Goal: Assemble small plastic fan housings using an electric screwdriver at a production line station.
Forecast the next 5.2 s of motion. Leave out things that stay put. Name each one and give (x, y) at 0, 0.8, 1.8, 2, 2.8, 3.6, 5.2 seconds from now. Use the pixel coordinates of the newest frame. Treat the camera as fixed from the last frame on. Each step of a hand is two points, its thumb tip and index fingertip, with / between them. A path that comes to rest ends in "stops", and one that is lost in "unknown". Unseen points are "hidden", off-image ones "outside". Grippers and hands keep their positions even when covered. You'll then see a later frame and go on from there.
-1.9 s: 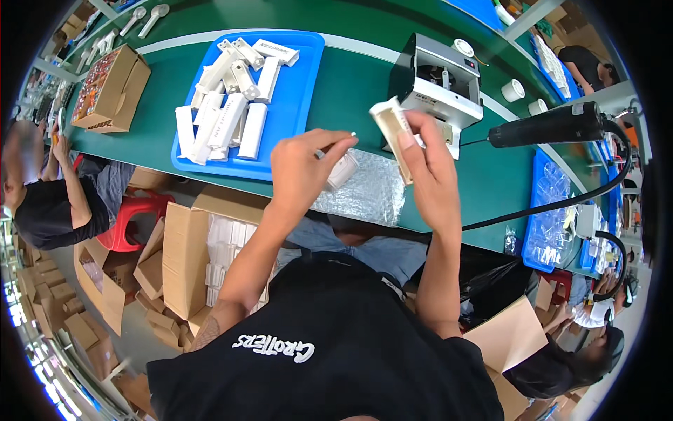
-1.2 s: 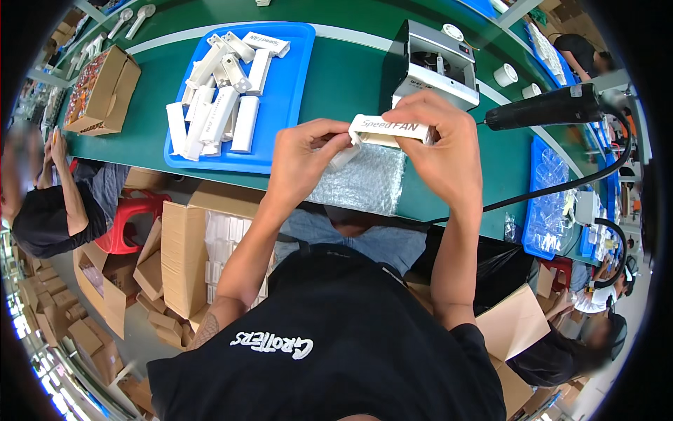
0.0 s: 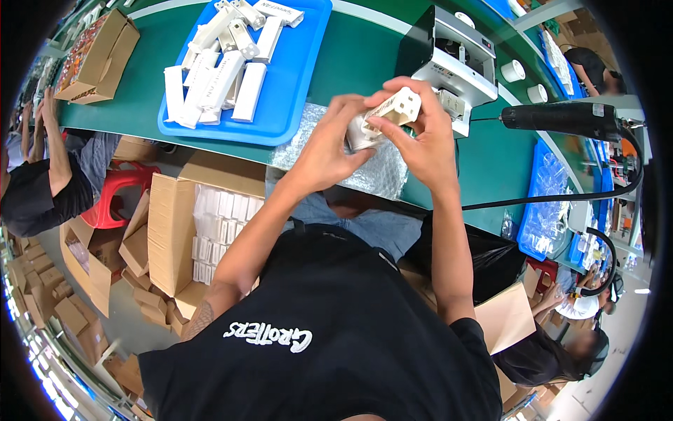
white Speed FAN handle housing: (393, 111) (389, 123) (390, 98) (387, 102) (382, 118) (395, 122) (413, 116)
white round fan head with wire: (361, 132) (364, 130) (371, 126) (369, 129) (364, 139) (381, 140) (387, 140)
left hand: (372, 148)/(372, 98) (371, 154)/(375, 105) (386, 144)/(374, 107) (383, 144)/(372, 106) (375, 156)/(374, 117) (385, 160)/(392, 119) (391, 159)/(397, 115)
right hand: (372, 123)/(384, 94) (380, 134)/(381, 102) (404, 134)/(407, 120) (405, 128)/(411, 113) (499, 152)/(501, 157) (609, 173)/(598, 78) (570, 147)/(524, 89)

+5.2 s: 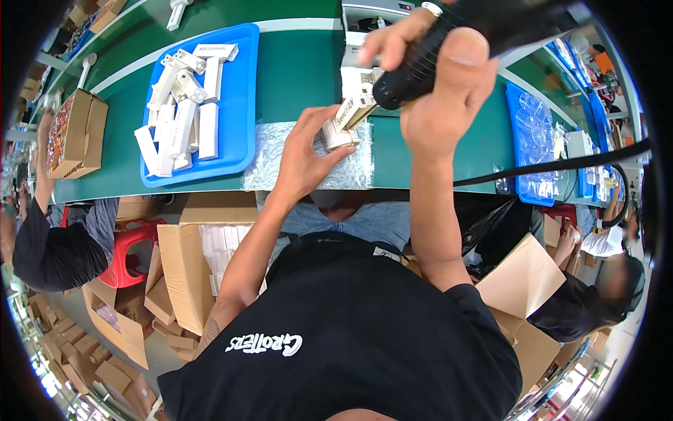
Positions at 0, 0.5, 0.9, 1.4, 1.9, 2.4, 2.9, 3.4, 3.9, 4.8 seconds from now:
white round fan head with wire: (340, 134) (351, 139) (350, 136) (355, 136) (353, 136) (352, 136) (352, 135) (350, 132) (356, 134) (334, 138)
black electric screwdriver: (468, 40) (480, 25) (492, 37) (493, 53) (481, 49) (517, 63) (459, 32) (501, 61) (506, 54) (591, 186)
right hand: (479, 56)/(413, 27) (524, 8)/outside (561, 51)/outside (535, 42)/outside (509, 41)/outside (549, 54)/outside (489, 2)/outside (551, 94)/outside (493, 69)/(454, 14) (598, 205)/(574, 90)

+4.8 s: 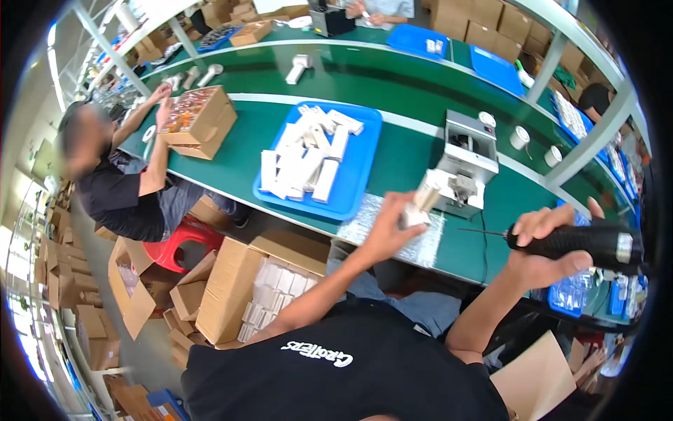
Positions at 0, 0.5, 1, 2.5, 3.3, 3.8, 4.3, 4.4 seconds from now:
white Speed FAN handle housing: (429, 192) (461, 181) (471, 191) (465, 186) (454, 181) (391, 183) (396, 165) (401, 168)
white round fan head with wire: (414, 218) (418, 187) (425, 191) (416, 185) (411, 183) (417, 184) (443, 185) (449, 188)
black electric screwdriver: (576, 243) (550, 181) (542, 157) stops
left hand: (422, 231)/(416, 195) (423, 207)/(424, 165) (428, 212)/(427, 158) (421, 212)/(411, 156) (421, 207)/(404, 149) (428, 212)/(415, 151) (431, 221)/(415, 171) (409, 232)/(392, 193)
right hand: (588, 262)/(581, 187) (535, 192)/(550, 184) (488, 188)/(480, 176) (442, 193)/(486, 172) (456, 189)/(467, 172) (434, 206)/(448, 173) (453, 202)/(452, 165) (466, 198)/(454, 164)

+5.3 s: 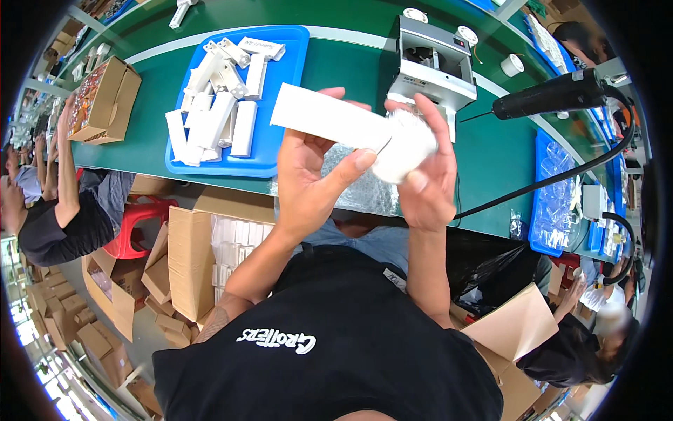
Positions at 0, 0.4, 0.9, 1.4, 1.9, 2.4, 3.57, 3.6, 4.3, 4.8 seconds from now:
white Speed FAN handle housing: (329, 118) (328, 121) (336, 125) (333, 126) (347, 125) outside outside stops
white round fan head with wire: (404, 146) (395, 160) (405, 149) (402, 157) (414, 152) (325, 9) outside stops
white round fan head with wire: (415, 16) (415, 16) (415, 16) (415, 16) (415, 16) (415, 16) outside outside (198, 210) (352, 170)
white Speed FAN handle housing: (244, 128) (244, 128) (244, 128) (244, 128) (244, 128) (244, 128) (244, 128) (244, 128) (250, 132) (415, 121)
left hand: (370, 157)/(335, 93) (366, 155)/(334, 88) (339, 125)/(334, 95) (351, 111)/(335, 91) (336, 89)/(341, 84) outside outside outside (222, 204)/(222, 177) (366, 208)/(373, 168)
right hand: (412, 175)/(417, 97) (394, 176)/(393, 163) (384, 185)/(384, 178) (372, 192)/(374, 187) (385, 182)/(390, 179) (401, 175)/(402, 165) (395, 168)/(394, 163) (391, 165)/(390, 161) (274, 129)/(248, 117) (377, 132)/(385, 104)

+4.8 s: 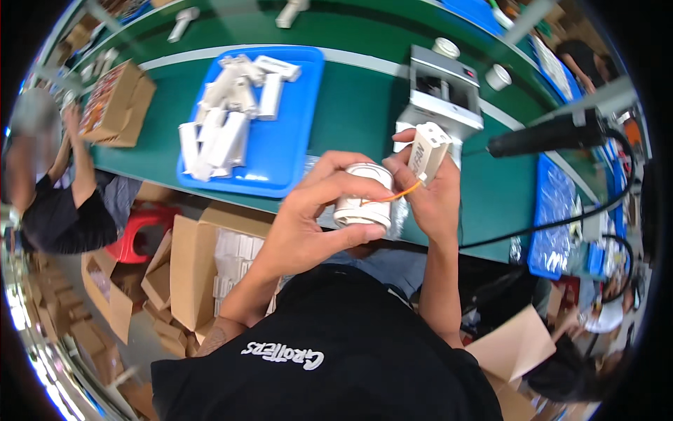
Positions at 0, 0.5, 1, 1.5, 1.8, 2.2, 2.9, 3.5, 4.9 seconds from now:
white round fan head with wire: (364, 197) (402, 209) (402, 186) (409, 193) stops
white Speed FAN handle housing: (426, 154) (507, 197) (484, 197) (485, 201) (468, 197) (445, 202) (442, 203) (443, 195) (450, 188)
left hand: (376, 235)/(386, 199) (416, 244)/(438, 211) (413, 208)/(420, 200) (415, 203)/(421, 196) (419, 210)/(424, 183) (414, 217)/(423, 177) (417, 218)/(424, 178) (419, 217)/(423, 180) (409, 211)/(419, 178)
right hand: (390, 162)/(398, 135) (498, 209)/(502, 169) (478, 204)/(502, 182) (468, 208)/(499, 181) (446, 207)/(470, 176) (435, 215)/(441, 183) (434, 215)/(436, 182) (432, 207)/(435, 175) (419, 207)/(426, 203)

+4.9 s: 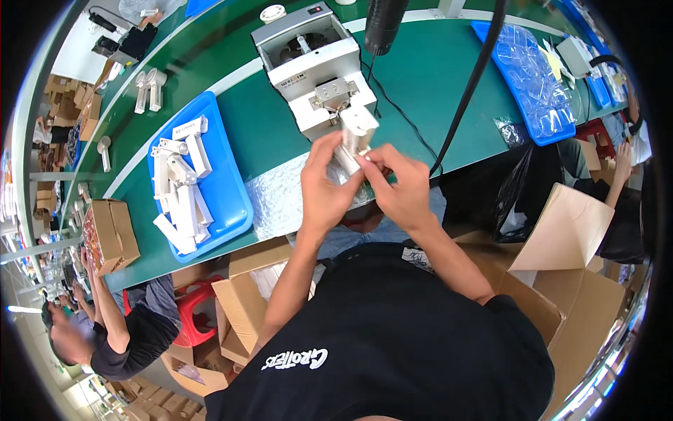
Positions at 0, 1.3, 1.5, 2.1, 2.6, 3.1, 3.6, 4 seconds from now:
black electric screwdriver: (385, 16) (369, 10) (334, 22) (384, 18) (389, 14) (387, 5) (342, 25) (383, 16)
white round fan head with wire: (349, 159) (330, 162) (330, 160) (330, 159) (331, 159) (333, 157) stops
white Speed FAN handle housing: (357, 131) (328, 135) (329, 133) (329, 129) (334, 129) (321, 132) (328, 132) (334, 127)
left hand: (362, 170)/(347, 135) (345, 174)/(318, 140) (346, 173)/(318, 139) (347, 171)/(318, 137) (349, 171)/(319, 137) (348, 174)/(325, 141) stops
right hand: (360, 163)/(365, 155) outside outside outside (252, 59)/(287, 4) outside outside (236, 43)/outside

